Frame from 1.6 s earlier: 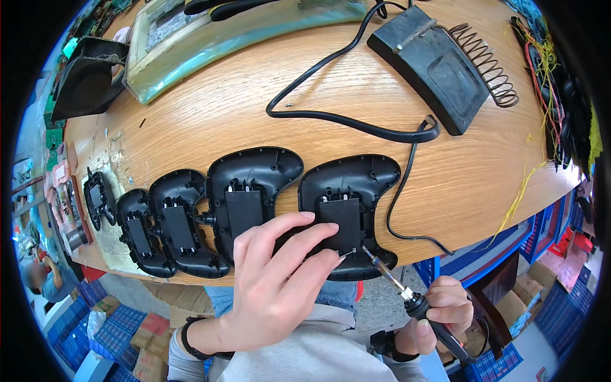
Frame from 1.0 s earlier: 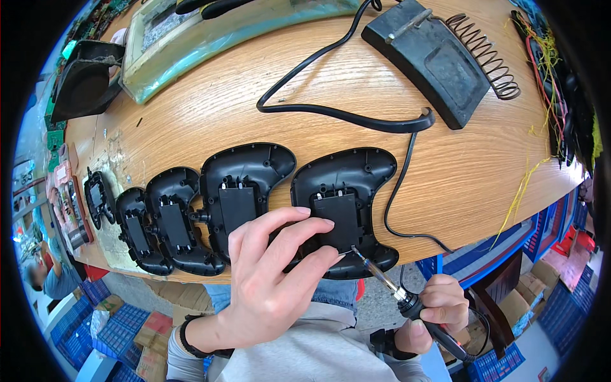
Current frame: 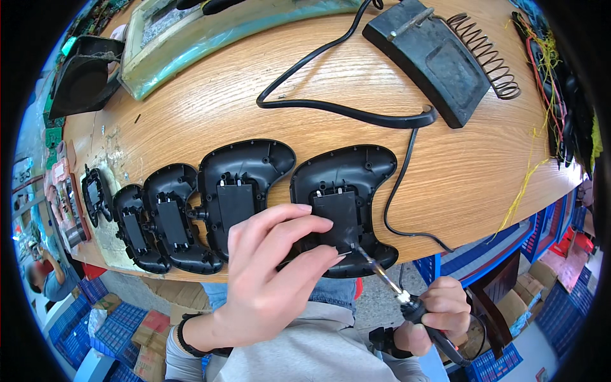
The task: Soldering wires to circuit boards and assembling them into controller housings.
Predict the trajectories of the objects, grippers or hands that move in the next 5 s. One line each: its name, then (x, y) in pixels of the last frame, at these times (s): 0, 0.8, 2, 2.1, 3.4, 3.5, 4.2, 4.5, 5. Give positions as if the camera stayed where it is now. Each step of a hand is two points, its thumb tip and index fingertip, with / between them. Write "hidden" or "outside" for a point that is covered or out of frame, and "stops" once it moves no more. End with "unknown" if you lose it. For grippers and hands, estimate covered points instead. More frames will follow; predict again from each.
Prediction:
black soldering iron: (413, 308) (428, 299) (423, 294) (423, 294) (506, 256) (507, 269) (529, 255) hidden hidden
thin solder wire: (343, 254) (249, 261) (256, 262) (257, 263) hidden hidden hidden hidden hidden
bunch of green and brown circuit boards: hidden hidden hidden hidden (66, 54) (66, 54) (66, 54) (66, 54) (80, 48)
left hand: (322, 264)/(325, 255) (234, 267)/(230, 263) (245, 267)/(238, 263) (245, 268)/(238, 263) unknown
right hand: (407, 324)/(431, 314) (419, 321)/(444, 306) (425, 308)/(441, 293) (425, 308)/(441, 293) (525, 276)/(518, 262) (522, 289)/(513, 276) (524, 303)/(510, 293) (534, 307)/(516, 297) (544, 296)/(502, 293)

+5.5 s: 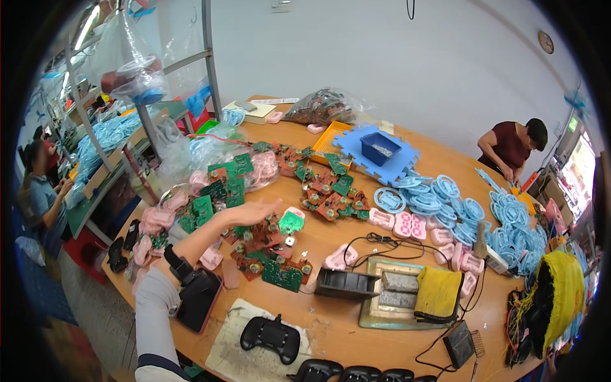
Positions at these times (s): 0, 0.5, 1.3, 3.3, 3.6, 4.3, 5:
brown and green circuit board with wires: hidden (251, 260) (252, 375) (272, 380) (269, 368) (276, 374) (278, 374)
left hand: (280, 212)/(274, 207) (260, 255)/(262, 232) outside/(237, 361) (290, 374)/(290, 370) (299, 379)/(299, 373) (292, 376)/(293, 372) (298, 377)/(297, 372)

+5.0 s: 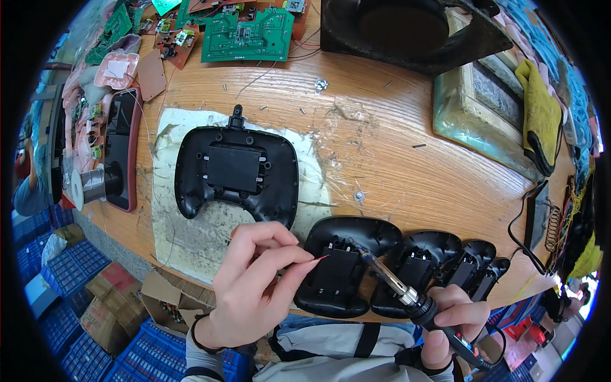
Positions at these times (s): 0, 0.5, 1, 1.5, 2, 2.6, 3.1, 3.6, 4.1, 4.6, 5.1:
black soldering iron: (421, 309) (416, 314) (409, 314) (401, 311) (397, 308) (398, 308) (399, 308) (418, 319) (421, 325) (431, 332) (418, 338)
brown and green circuit board with wires: (262, 267) hidden hidden hidden hidden hidden hidden hidden hidden (254, 264) (253, 257)
right hand: (423, 340)/(449, 309) (417, 344)/(444, 313) (412, 343)/(437, 315) (399, 339)/(422, 315) (398, 336)/(421, 314) (398, 336)/(423, 312) (399, 335)/(424, 311) (418, 348)/(442, 326) (421, 347)/(444, 330) (437, 354)/(457, 333) (426, 357)/(444, 335)

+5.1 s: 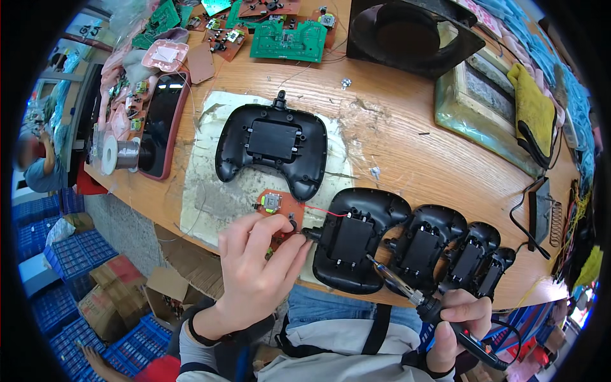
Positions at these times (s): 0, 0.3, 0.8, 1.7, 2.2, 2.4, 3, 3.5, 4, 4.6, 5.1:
black soldering iron: (431, 309) (433, 313) (433, 313) (428, 312) (416, 310) (422, 313) (425, 311) (419, 310) (409, 309) (408, 310) (405, 313)
brown and green circuit board with wires: (280, 222) (279, 220) (279, 220) (283, 205) stops
left hand: (296, 249)/(295, 237) (286, 260)/(287, 254) (323, 280)/(334, 269) (328, 275)/(331, 268) (323, 276)/(328, 269) (324, 276)/(332, 269) (331, 269)/(333, 260) (329, 273)/(332, 266) stops
right hand: (440, 325)/(455, 309) (442, 328)/(456, 312) (444, 329)/(458, 311) (432, 334)/(451, 312) (417, 329)/(438, 312) (426, 333)/(445, 313) (427, 331)/(446, 312) (421, 330)/(439, 312) (408, 326)/(422, 313) (407, 325)/(420, 314) (403, 333)/(420, 318)

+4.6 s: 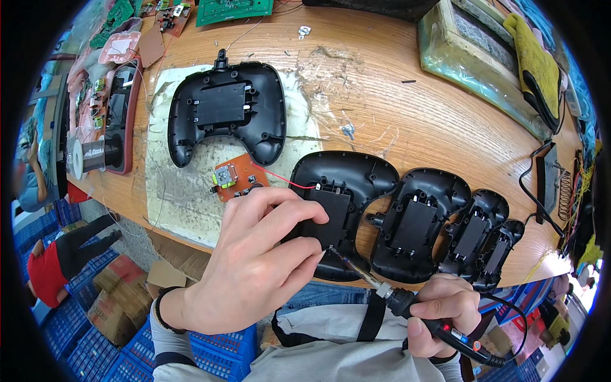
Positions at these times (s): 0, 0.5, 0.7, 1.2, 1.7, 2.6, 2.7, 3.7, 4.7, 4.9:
black soldering iron: (401, 302) (398, 306) (397, 305) (405, 311) (424, 309) (461, 298) (463, 298) (473, 301) (479, 294) (477, 293)
brown and green circuit board with wires: (235, 8) (235, 8) (235, 8) (235, 8) (235, 8) outside outside (299, 233) (333, 209) (329, 222)
right hand: (400, 319)/(416, 307) (396, 329)/(416, 313) (392, 328)/(415, 312) (399, 334)/(422, 318) (418, 336)/(444, 315) (464, 318)/(474, 304) (465, 318)/(474, 304) (482, 320)/(490, 304) (488, 312)/(495, 298) (488, 310)/(495, 297)

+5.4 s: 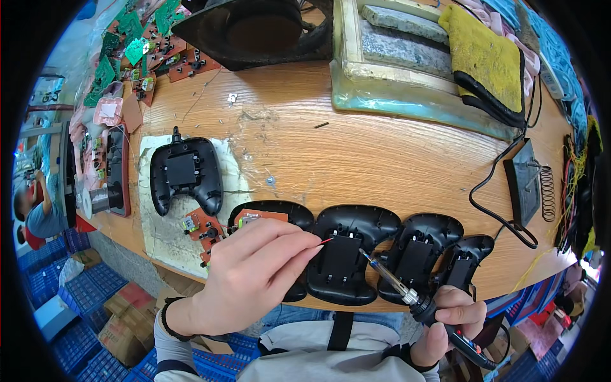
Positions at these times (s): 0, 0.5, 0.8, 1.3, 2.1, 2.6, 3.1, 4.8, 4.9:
black soldering iron: (423, 309) (422, 305) (421, 306) (404, 295) (394, 286) (394, 286) (409, 296) (424, 320) (422, 320)
left hand: (307, 252)/(313, 241) (310, 250)/(306, 237) (314, 243)/(312, 235) (313, 241)/(312, 236) (310, 250)/(317, 236) (312, 252)/(316, 235) (311, 251)/(315, 234) (321, 295)/(323, 289) (322, 295)/(323, 289)
right hand: (435, 327)/(450, 313) (432, 325)/(449, 310) (432, 324)/(449, 308) (402, 311)/(424, 298) (394, 302)/(413, 290) (395, 300)/(413, 290) (416, 316)/(438, 297) (425, 335)/(446, 317) (421, 334)/(442, 318)

